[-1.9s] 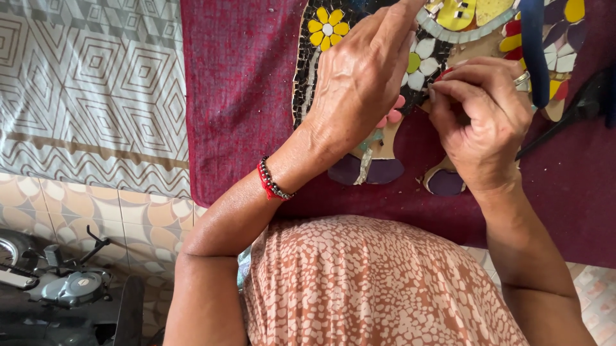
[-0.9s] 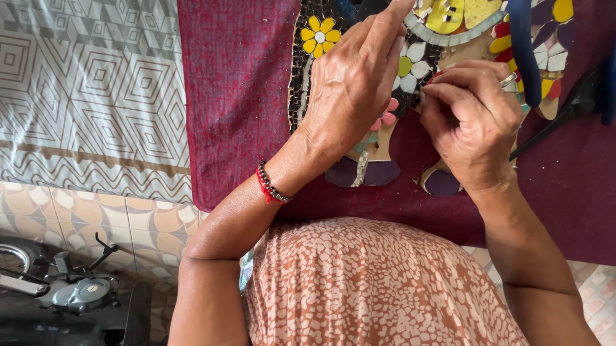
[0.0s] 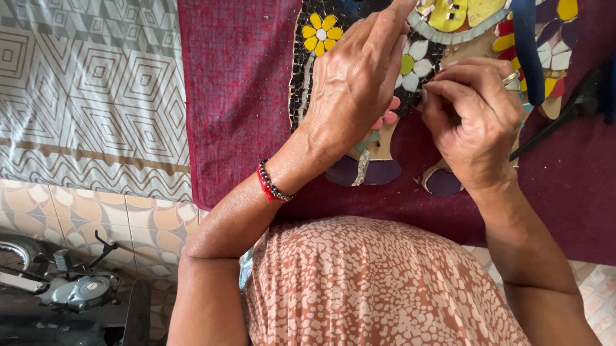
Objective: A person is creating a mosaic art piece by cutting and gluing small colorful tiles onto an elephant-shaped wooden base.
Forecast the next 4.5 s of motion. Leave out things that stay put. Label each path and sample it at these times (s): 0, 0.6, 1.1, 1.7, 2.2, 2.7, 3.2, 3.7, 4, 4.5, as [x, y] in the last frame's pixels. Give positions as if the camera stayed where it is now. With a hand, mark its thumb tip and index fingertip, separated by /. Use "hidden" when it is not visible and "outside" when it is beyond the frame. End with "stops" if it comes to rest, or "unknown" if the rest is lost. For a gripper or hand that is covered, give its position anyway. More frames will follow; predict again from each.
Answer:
left hand: [396, 39]/outside [397, 39]/[412, 0] [397, 37]/outside [395, 36]/outside [393, 34]/outside [395, 34]/outside [391, 56]/[413, 6] [381, 102]/[437, 55] [391, 97]/[451, 52] [371, 105]/[390, 5]
right hand: [432, 73]/[431, 87] [432, 74]/[432, 88] [431, 73]/[431, 88] [424, 82]/[433, 78] [423, 100]/[428, 97] [426, 94]/[426, 95] [426, 96]/[428, 87] [478, 105]/[454, 74] [477, 99]/[480, 99] [435, 59]/[473, 62]

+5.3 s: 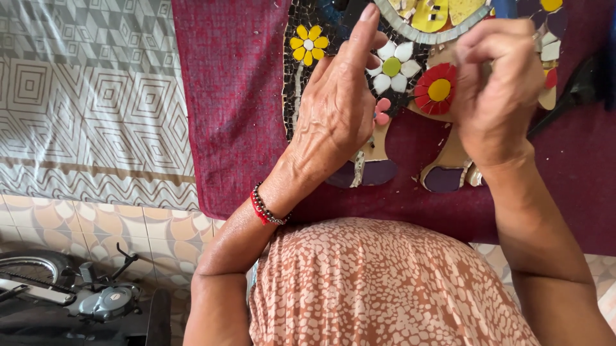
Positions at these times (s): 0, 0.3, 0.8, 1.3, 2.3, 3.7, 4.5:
tiny black tile piece: hidden hidden hidden hidden [456, 55] [441, 70] [441, 64]
left hand: [356, 92]/[367, 16] [354, 80]/[384, 15] [387, 14]/outside outside [448, 59]/[460, 51] [433, 65]/[441, 64] [430, 62]/[439, 59]
right hand: [469, 38]/[477, 55] [466, 33]/[489, 32] [489, 26]/outside [480, 7]/[483, 6] [457, 49]/[464, 44] [440, 68]/[451, 65] [440, 65]/[453, 57]

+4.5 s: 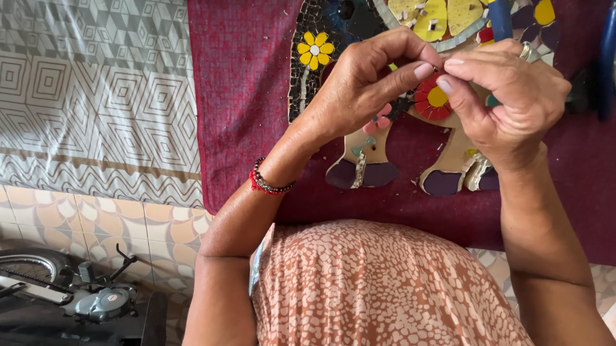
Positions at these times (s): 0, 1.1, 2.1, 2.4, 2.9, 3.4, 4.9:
tiny black tile piece: [440, 69] hidden [456, 63] [452, 65] [452, 61] [445, 69] [454, 58]
left hand: [429, 67]/[438, 65] [372, 18]/outside [447, 64]/[453, 60] [445, 65]/[450, 67] [440, 62]/[447, 71] [439, 72]/[443, 75] [450, 59]/[439, 63]
right hand: [439, 70]/[452, 63] [441, 44]/[443, 51] [445, 68]/[462, 59] [450, 62]/[460, 62] [459, 62]/[464, 54] [444, 71]/[451, 69] [441, 62]/[457, 52]

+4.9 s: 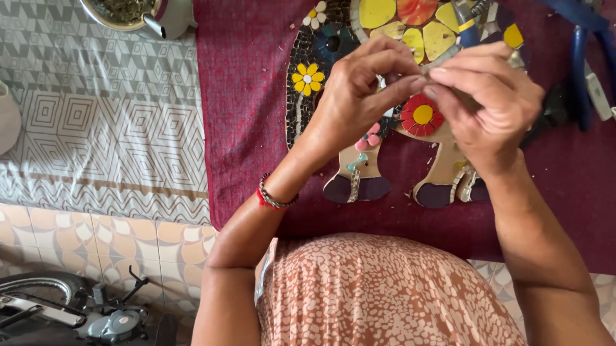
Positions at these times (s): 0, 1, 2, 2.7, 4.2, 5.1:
tiny black tile piece: [427, 80] [421, 90] [422, 98] [423, 98] [392, 110] [394, 112]
left hand: [422, 81]/[414, 85] [416, 90]/[415, 95] [418, 104]/[413, 103] [418, 97]/[414, 100] [367, 120]/[377, 91] [369, 120]/[376, 91]
right hand: [418, 83]/[431, 75] [420, 94]/[426, 85] [425, 97]/[429, 89] [426, 95]/[431, 90] [390, 113]/[395, 112] [391, 107]/[397, 112]

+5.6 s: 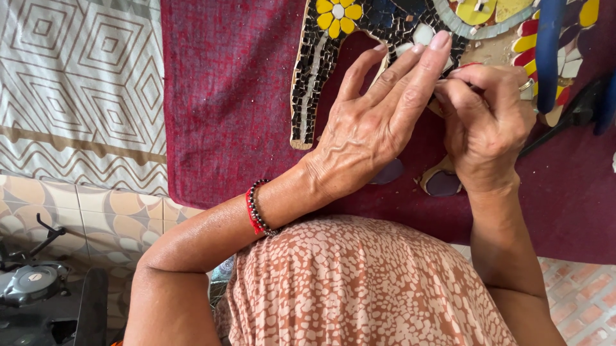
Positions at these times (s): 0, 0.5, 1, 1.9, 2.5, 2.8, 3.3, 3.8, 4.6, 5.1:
blue-handled tile nippers with yellow bands: [550, 46] [550, 46] [550, 46] [550, 46] [550, 46] [550, 46] [550, 46] [550, 46] [597, 18] [582, 33]
left hand: [413, 89]/[440, 52] [408, 86]/[440, 52] [408, 85]/[440, 49] [407, 79]/[461, 42] [417, 16]/outside outside outside outside outside outside
right hand: [439, 76]/[443, 85] [436, 72]/[447, 83] [436, 74]/[445, 83] [520, 6]/[512, 18] outside/[506, 13] [502, 4]/[516, 17] outside [523, 33]/outside [554, 40]/outside [555, 61]/[564, 0]

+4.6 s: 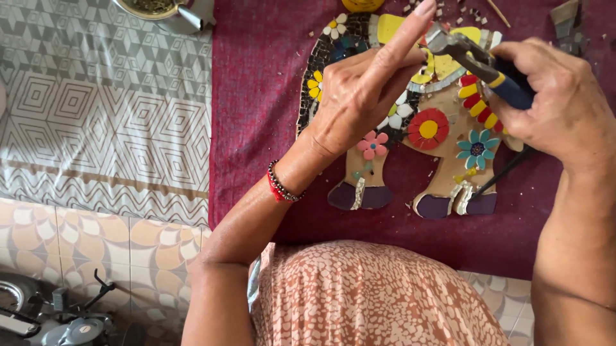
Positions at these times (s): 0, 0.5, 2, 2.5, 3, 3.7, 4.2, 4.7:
blue-handled tile nippers with yellow bands: [488, 73] [485, 84] [480, 86] [475, 81] [473, 76] [488, 38] [446, 62] [446, 62]
tiny black tile piece: [426, 49] [420, 53] hidden hidden [412, 49] [431, 78] [432, 89] [421, 123]
left hand: [418, 57]/[421, 18] [415, 55]/[407, 19] [386, 48]/[434, 26] [375, 60]/[433, 27] [390, 52]/[405, 11] [419, 78]/[410, 54] [423, 94]/[421, 83] [365, 94]/[402, 53]
right hand: [485, 88]/[494, 52] [494, 102]/[486, 61] [486, 102]/[476, 77] [479, 98]/[470, 71] [462, 102]/[473, 61] [460, 81]/[496, 25] [430, 91]/[435, 89] [423, 116]/[428, 114]

